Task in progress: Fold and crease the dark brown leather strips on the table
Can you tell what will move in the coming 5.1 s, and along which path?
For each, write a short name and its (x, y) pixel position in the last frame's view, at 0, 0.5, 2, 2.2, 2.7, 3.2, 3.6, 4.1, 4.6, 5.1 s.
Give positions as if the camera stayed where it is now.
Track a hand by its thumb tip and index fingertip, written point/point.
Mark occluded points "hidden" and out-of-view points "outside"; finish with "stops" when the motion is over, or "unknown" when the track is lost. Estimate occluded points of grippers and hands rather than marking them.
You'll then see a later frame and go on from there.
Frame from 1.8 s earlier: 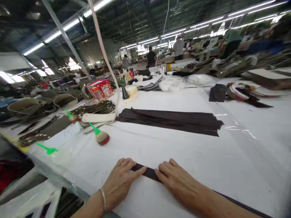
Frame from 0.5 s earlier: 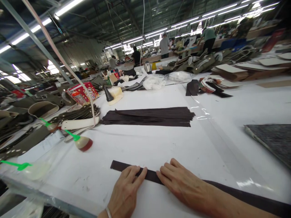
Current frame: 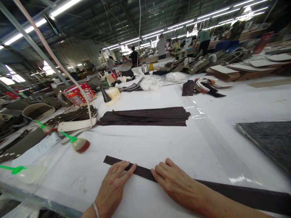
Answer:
dark brown leather strip: (175, 180) (165, 177) (163, 180) (159, 177) (157, 175) (158, 176) (158, 176) (159, 175) (162, 176) (163, 177)
left hand: (120, 176)/(135, 164) (134, 175)/(143, 164) (152, 194)/(160, 182) (150, 192)/(158, 179) (147, 192)/(158, 179) (148, 192)/(158, 179) (141, 174)/(150, 167) (138, 178)/(151, 167) (147, 181)/(156, 168) (152, 182)/(160, 172)
right hand: (159, 176)/(157, 179) (149, 171)/(145, 170) (166, 176)/(162, 174) (163, 175)/(162, 178) (159, 169)/(158, 168) (158, 162)/(158, 166) (158, 172)/(154, 171) (167, 176)/(165, 179) (174, 179)/(170, 179) (190, 182)/(183, 180)

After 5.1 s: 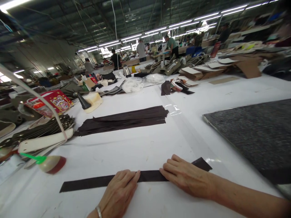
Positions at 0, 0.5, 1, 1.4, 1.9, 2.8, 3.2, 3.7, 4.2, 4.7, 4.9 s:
dark brown leather strip: (145, 176) (148, 176) (148, 177) (148, 178) (156, 178) (162, 178) (162, 178) (164, 177) (160, 176) (153, 176) (151, 174)
left hand: (135, 185)/(142, 173) (142, 183)/(148, 171) (150, 183)/(156, 170) (169, 181)/(179, 172) (168, 181)/(185, 170) (178, 181)/(195, 171) (174, 182)/(194, 172) (207, 195)/(217, 183) (206, 198)/(213, 185) (205, 198)/(213, 188) (207, 202)/(204, 184)
right hand: (169, 174)/(163, 174) (179, 174)/(173, 174) (192, 175)/(186, 176) (192, 176)/(187, 176) (205, 178)/(197, 175) (225, 179)/(214, 175) (235, 178)/(215, 173) (224, 177)/(213, 174) (217, 160)/(218, 167) (201, 172)/(204, 175) (201, 169)/(204, 175)

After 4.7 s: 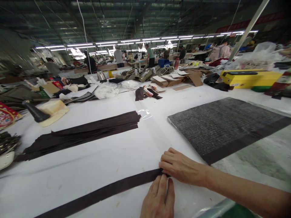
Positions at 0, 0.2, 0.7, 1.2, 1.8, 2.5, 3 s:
dark brown leather strip: (121, 186) (119, 185) (122, 185) (128, 183) (131, 181) (136, 179) (136, 181)
left hand: (166, 192)/(171, 181) (168, 195)/(166, 180) (159, 191)/(164, 180) (147, 183)/(156, 168) (155, 180)/(159, 168) (158, 179)/(162, 169) (166, 177)/(170, 164)
right hand: (164, 169)/(166, 171) (163, 166)/(166, 171) (164, 171)/(161, 169) (169, 163)/(165, 167) (174, 165)/(169, 167) (182, 167)/(174, 164) (191, 174)/(174, 162)

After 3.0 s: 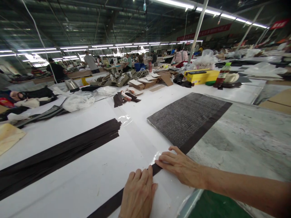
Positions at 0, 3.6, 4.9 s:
dark brown leather strip: (119, 197) (62, 140) hidden
left hand: (150, 181)/(152, 166) (2, 153)/(0, 152) unknown
right hand: (171, 169)/(156, 163) (102, 127)/(103, 126) (189, 145)/(184, 144)

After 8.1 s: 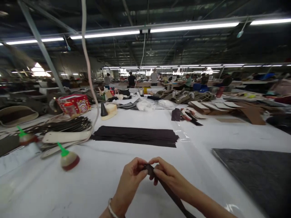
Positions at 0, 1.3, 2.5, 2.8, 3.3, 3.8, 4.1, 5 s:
dark brown leather strip: (182, 207) (152, 193) (136, 185) (135, 184) (134, 185) (134, 185) (133, 185) (142, 185)
left hand: (150, 170)/(149, 167) (97, 191)/(95, 180) (87, 202)/(96, 190) (86, 203)/(95, 190) (86, 203)/(94, 189) (86, 204)/(94, 189) (84, 204)/(93, 189) (88, 200)/(99, 182)
right hand: (153, 170)/(149, 166) (223, 197)/(216, 191) (105, 183)/(98, 185) (105, 183)/(97, 186) (103, 184)/(94, 189) (102, 192)/(93, 190) (103, 192)/(91, 187) (109, 188)/(104, 191)

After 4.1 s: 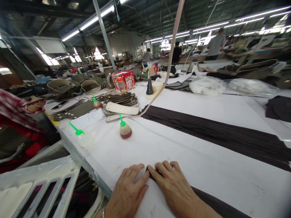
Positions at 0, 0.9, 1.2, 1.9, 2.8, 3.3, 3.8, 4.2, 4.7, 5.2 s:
dark brown leather strip: (211, 203) (230, 213) (232, 214) outside outside outside outside outside outside outside
left hand: (144, 183)/(150, 172) (147, 181)/(158, 169) (149, 182)/(161, 171) (151, 185)/(163, 175) (177, 199)/(194, 189) (176, 200)/(196, 190) (173, 200)/(201, 195) (153, 170)/(166, 166) (190, 199)/(207, 193) (187, 204)/(219, 201)
right hand: (160, 179)/(148, 169) (168, 181)/(162, 181) (169, 184)/(165, 183) (194, 198)/(188, 198) (220, 215)/(205, 208) (225, 217)/(210, 209) outside (230, 211)/(217, 213) (224, 212)/(213, 206) outside

